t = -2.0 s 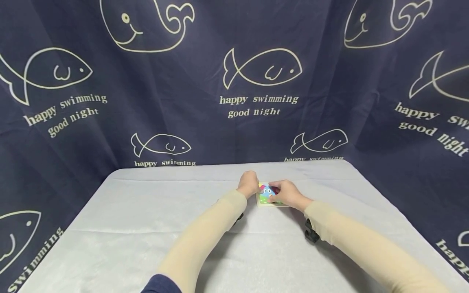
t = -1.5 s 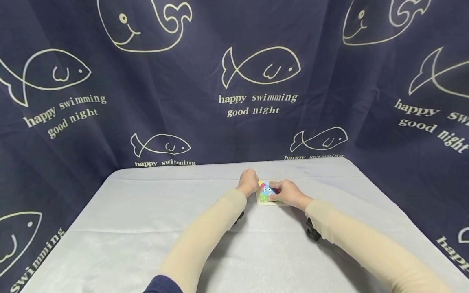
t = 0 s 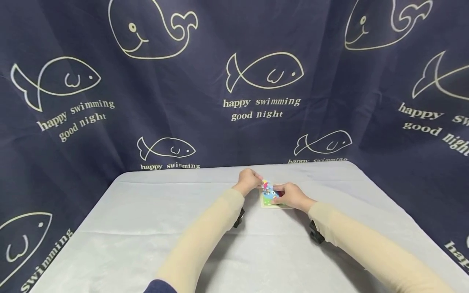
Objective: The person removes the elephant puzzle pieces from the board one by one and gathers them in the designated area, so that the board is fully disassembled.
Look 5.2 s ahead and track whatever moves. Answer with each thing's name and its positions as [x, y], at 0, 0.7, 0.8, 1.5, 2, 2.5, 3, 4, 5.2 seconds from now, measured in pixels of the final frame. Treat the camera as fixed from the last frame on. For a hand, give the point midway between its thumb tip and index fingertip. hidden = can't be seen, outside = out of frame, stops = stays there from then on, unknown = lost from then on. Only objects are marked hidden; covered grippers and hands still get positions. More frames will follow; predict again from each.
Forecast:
yellow and pink puzzle piece: [265, 185] [254, 182] [254, 181] [245, 180] [239, 180] [231, 179] [224, 180] [209, 182] [201, 185]
left hand: [266, 183] [256, 180] [256, 180] [247, 179] [240, 180] [232, 179] [224, 179] [209, 181] [200, 185]

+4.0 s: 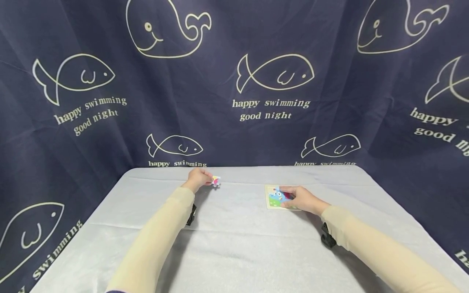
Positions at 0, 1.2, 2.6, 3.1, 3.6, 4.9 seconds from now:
yellow and pink puzzle piece: [216, 181] [208, 183] stops
left hand: [216, 180] [207, 184] [207, 181] [219, 179] [231, 178] [252, 180]

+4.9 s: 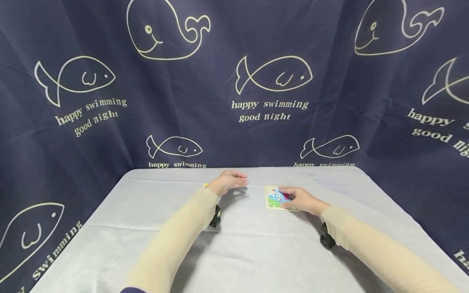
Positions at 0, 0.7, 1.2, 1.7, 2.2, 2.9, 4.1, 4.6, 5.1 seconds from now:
left hand: [251, 180] [264, 184] [268, 189] [272, 193] [276, 196] stops

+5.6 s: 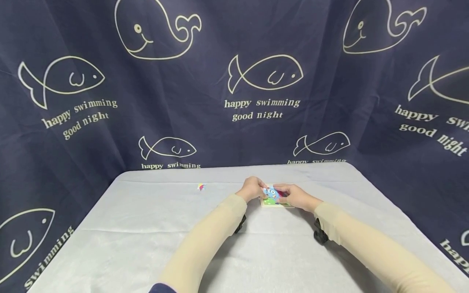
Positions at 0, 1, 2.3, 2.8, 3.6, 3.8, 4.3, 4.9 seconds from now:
blue puzzle piece with eye: [268, 192] [267, 191] [244, 182] [235, 178] [213, 182] [209, 187] [202, 198] [199, 199]
left hand: [271, 195] [269, 191] [248, 184] [238, 179] [216, 183] [212, 188] [204, 199] [202, 202]

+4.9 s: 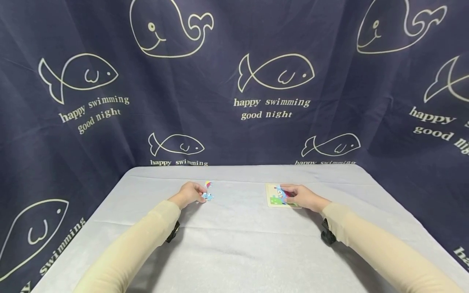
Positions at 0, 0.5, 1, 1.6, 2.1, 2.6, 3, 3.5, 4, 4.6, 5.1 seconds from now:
left hand: [209, 199] [209, 199] [207, 195] [214, 192] [222, 189] [227, 189] [235, 189] [243, 191] [247, 194] [255, 194] [265, 195]

